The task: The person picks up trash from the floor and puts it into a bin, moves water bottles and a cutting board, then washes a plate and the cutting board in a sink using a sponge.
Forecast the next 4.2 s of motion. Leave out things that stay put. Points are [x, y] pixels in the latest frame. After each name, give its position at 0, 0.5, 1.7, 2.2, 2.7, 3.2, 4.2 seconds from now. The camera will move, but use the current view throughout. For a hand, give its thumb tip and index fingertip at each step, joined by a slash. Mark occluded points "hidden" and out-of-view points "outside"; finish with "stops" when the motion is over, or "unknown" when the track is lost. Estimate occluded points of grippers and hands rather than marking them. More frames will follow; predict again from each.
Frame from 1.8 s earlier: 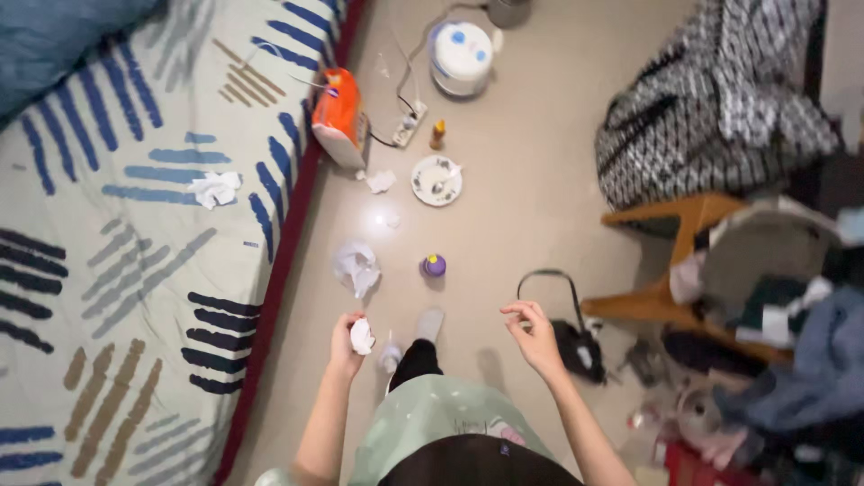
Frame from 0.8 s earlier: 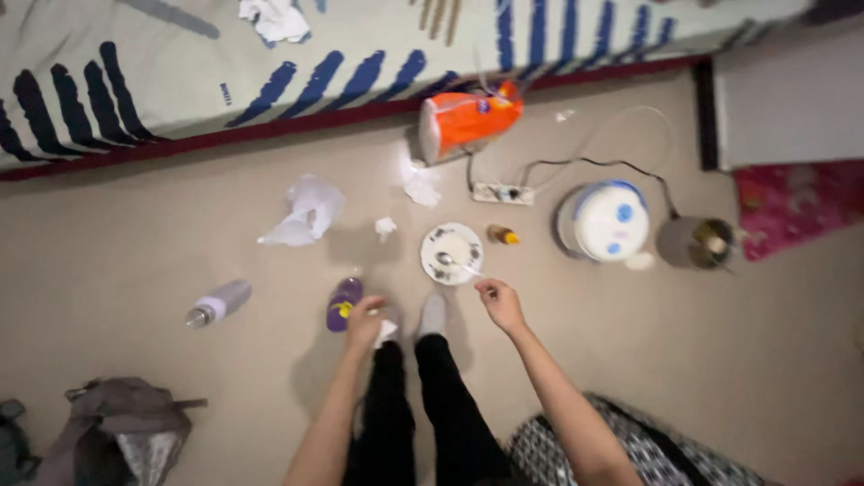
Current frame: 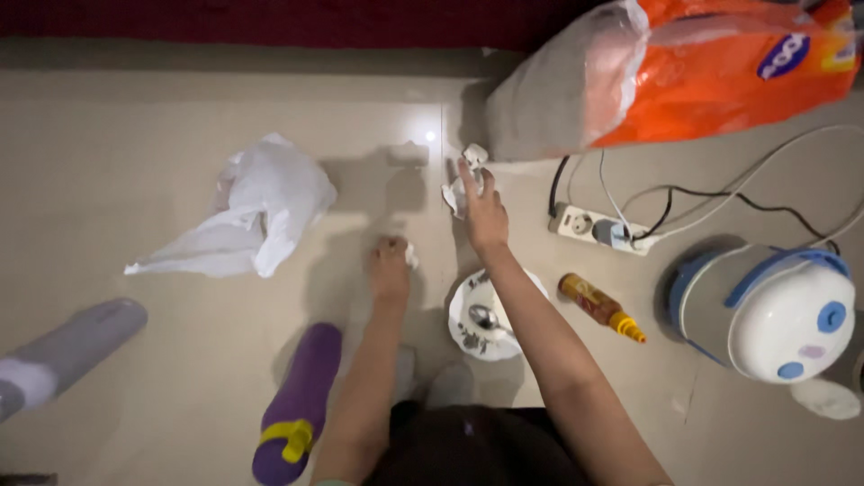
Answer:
wad of white tissues: [416, 308] [416, 246] hidden hidden hidden hidden hidden
crumpled white tissue: [458, 193] [462, 224] hidden hidden hidden hidden hidden
left hand: [401, 264]/[399, 244] [409, 246]/[411, 245] unknown
right hand: [466, 210]/[463, 160] [463, 225]/[468, 201] unknown

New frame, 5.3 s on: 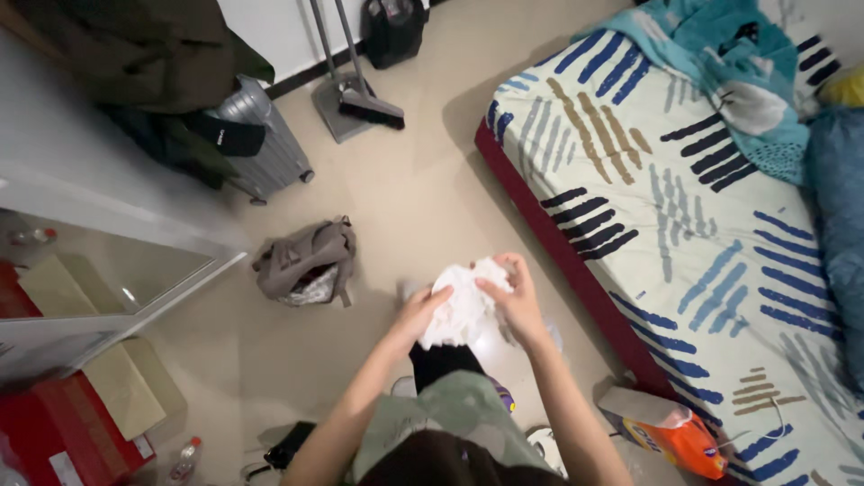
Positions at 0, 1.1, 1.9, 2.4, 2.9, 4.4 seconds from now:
wad of white tissues: [462, 305] outside outside outside outside [394, 20]
left hand: [449, 290]/[457, 293] outside outside outside outside [420, 9]/[409, 25]
right hand: [479, 283]/[492, 263] outside outside outside outside [407, 17]/[406, 25]

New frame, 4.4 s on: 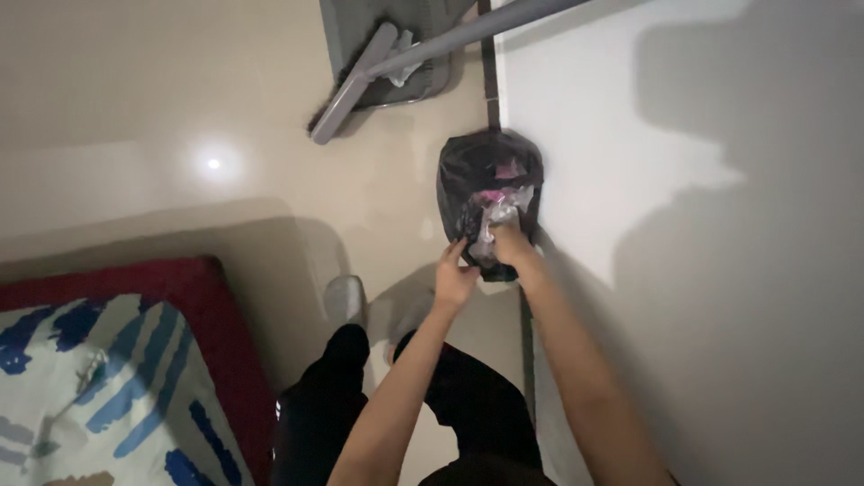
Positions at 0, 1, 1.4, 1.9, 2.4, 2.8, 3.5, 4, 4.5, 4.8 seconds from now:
left hand: [476, 268]/[464, 235] outside outside outside outside outside outside outside unknown
right hand: [494, 240]/[484, 231] outside outside unknown

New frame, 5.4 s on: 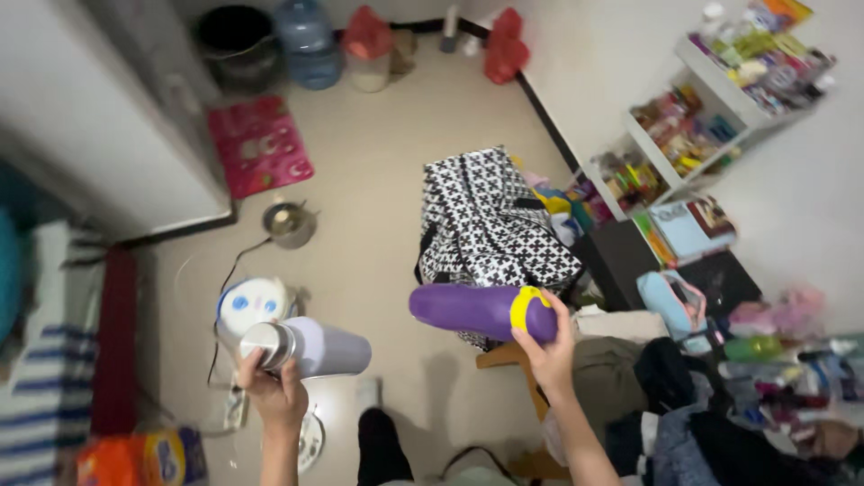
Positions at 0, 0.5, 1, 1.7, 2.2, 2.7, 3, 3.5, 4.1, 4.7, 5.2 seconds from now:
purple bottle with yellow band: [483, 312] [457, 203] [458, 54] outside outside outside stops
white bottle with steel cap: [311, 348] [328, 188] [308, 65] outside outside outside outside outside outside outside outside
left hand: [294, 362]/[257, 351] [320, 168]/[307, 147] [310, 46]/[272, 23] outside outside outside outside outside outside outside outside
right hand: [514, 329]/[541, 294] [472, 201]/[502, 181] [464, 35]/[489, 13] outside outside outside outside outside outside outside outside

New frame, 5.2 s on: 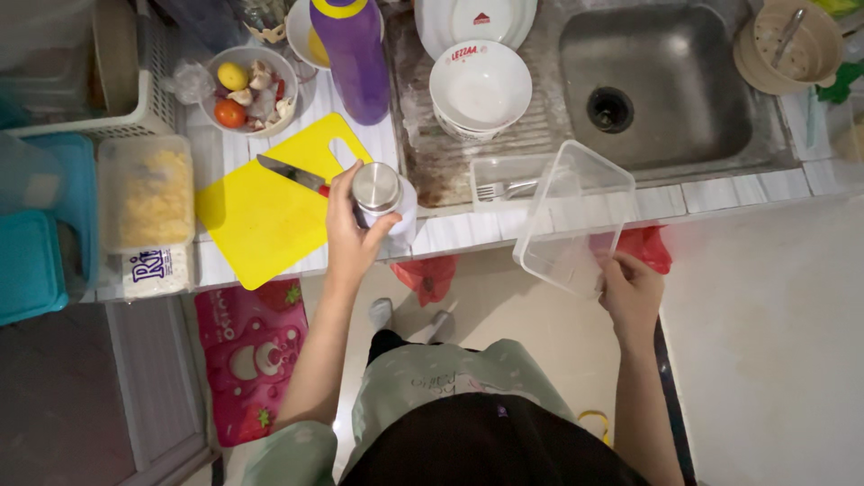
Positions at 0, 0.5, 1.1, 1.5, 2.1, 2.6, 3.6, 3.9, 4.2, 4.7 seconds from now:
white bottle with steel cap: [385, 201] [385, 208] [381, 210] [383, 212] [383, 212] [383, 212] [387, 207] [400, 201] [375, 135] [305, 72]
clear plastic container: [574, 219] [575, 216] [591, 203] [612, 177] [603, 114] [613, 115] stops
yellow cutting board: [281, 200] [281, 200] [281, 200] [281, 200] [281, 200] [281, 200] [298, 200] [290, 213] [308, 216] [307, 254]
left hand: [404, 217]/[359, 165] [406, 227]/[363, 173] [393, 233]/[335, 174] [375, 269]/[330, 222] [610, 184]/[616, 162] [541, 230]/[539, 225] [280, 288]/[277, 253] [301, 301]/[274, 268] [285, 287]/[276, 284] [278, 317]/[284, 309]
right hand: [606, 259]/[597, 257] [608, 255]/[598, 258] [612, 250]/[602, 256] [632, 224]/[616, 231] [631, 127]/[630, 129] [649, 116]/[649, 115] [369, 234]/[415, 184] [379, 229]/[432, 182] [351, 167]/[415, 121] [291, 112]/[339, 53]

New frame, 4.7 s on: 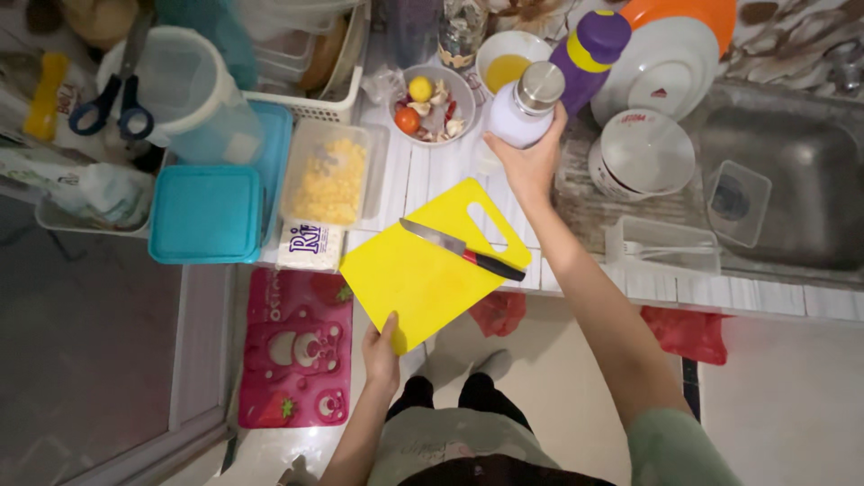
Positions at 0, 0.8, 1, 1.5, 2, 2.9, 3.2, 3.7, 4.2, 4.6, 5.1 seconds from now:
white bottle with steel cap: [522, 108] [509, 88] [504, 100] [504, 100] [504, 100] hidden hidden hidden hidden hidden hidden
yellow cutting board: [433, 265] [433, 266] [430, 266] [437, 268] [515, 310] outside outside outside outside outside outside
knife with red and black handle: [463, 250] [463, 250] [463, 250] [461, 254] [618, 321] outside outside outside outside outside outside
left hand: [391, 317]/[394, 311] [392, 317]/[397, 311] [392, 317]/[398, 309] [385, 317]/[391, 301] [471, 357]/[473, 334] outside/[843, 249] outside outside outside/[831, 214] outside/[854, 212] [847, 218]/[820, 203]
right hand: [488, 137]/[553, 98] [475, 117]/[537, 82] [483, 149]/[541, 116] [488, 279]/[491, 261] [658, 382]/[672, 360] outside outside outside outside outside outside

